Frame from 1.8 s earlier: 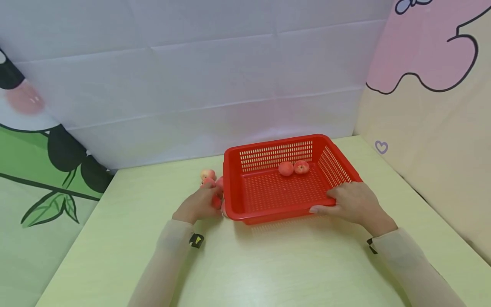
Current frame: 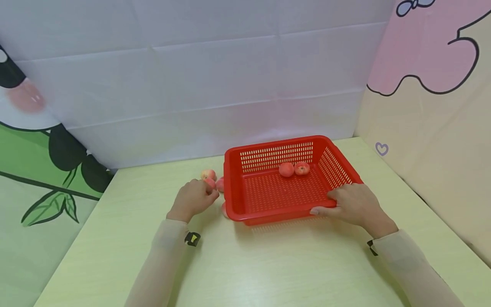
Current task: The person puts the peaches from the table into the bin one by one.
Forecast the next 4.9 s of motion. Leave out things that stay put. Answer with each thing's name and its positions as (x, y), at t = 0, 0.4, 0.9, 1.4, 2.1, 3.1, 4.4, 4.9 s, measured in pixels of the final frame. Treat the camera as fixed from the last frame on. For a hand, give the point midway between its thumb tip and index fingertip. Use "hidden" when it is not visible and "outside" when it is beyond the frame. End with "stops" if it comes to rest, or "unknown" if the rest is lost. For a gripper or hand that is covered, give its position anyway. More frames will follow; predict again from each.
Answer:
small pink peach: (206, 193) (205, 192) (201, 189) (199, 184) (201, 177) (207, 169) (230, 155) (241, 153)
left hand: (204, 196) (204, 195) (201, 191) (197, 188) (199, 180) (203, 173) (226, 160) (236, 157)

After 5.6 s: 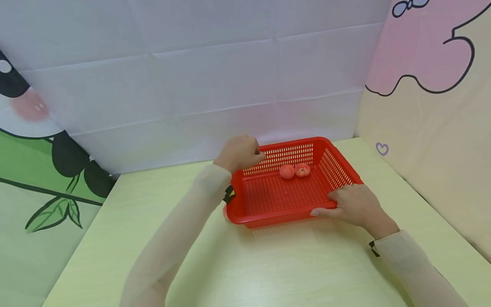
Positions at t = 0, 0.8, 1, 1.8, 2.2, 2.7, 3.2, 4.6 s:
small pink peach: (254, 153) (264, 153) (266, 156) (273, 164) (273, 165) (273, 168) (274, 169) (273, 173)
left hand: (249, 157) (259, 159) (265, 163) (272, 165) (270, 164) (273, 166) (272, 169) (272, 172)

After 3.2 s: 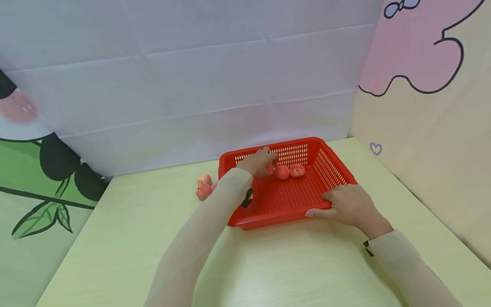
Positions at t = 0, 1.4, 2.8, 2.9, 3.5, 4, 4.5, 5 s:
left hand: (267, 169) (267, 172) (269, 173) (269, 170) (236, 120) (193, 149) (205, 192) (224, 206)

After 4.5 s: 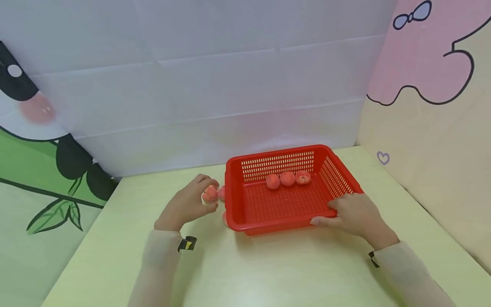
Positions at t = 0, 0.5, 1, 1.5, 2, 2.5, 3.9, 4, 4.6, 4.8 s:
small pink peach: (226, 218) (226, 218) (225, 217) (225, 215) (223, 212) (213, 205) (204, 193) (205, 191) (209, 179) (214, 173)
left hand: (211, 195) (229, 210) (233, 212) (236, 213) (232, 210) (212, 209) (207, 193) (207, 192) (211, 179) (214, 174)

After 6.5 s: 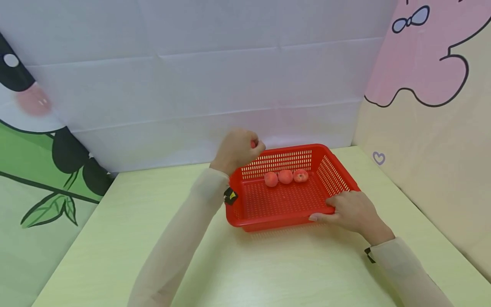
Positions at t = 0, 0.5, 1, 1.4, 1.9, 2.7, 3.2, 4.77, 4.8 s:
small pink peach: (252, 144) (258, 150) (260, 155) (260, 161) (258, 168) (258, 179) (257, 180) (259, 183) (260, 183)
left hand: (247, 149) (257, 155) (257, 160) (258, 165) (258, 166) (256, 182) (253, 182) (257, 180) (257, 180)

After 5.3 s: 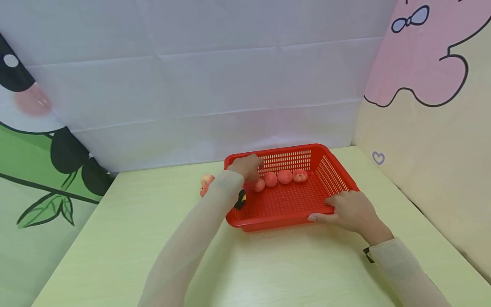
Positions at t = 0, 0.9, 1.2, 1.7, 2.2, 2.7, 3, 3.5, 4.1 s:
left hand: (256, 176) (212, 136) (202, 157) (209, 184) (207, 191) (206, 197) (207, 196) (205, 200) (203, 203)

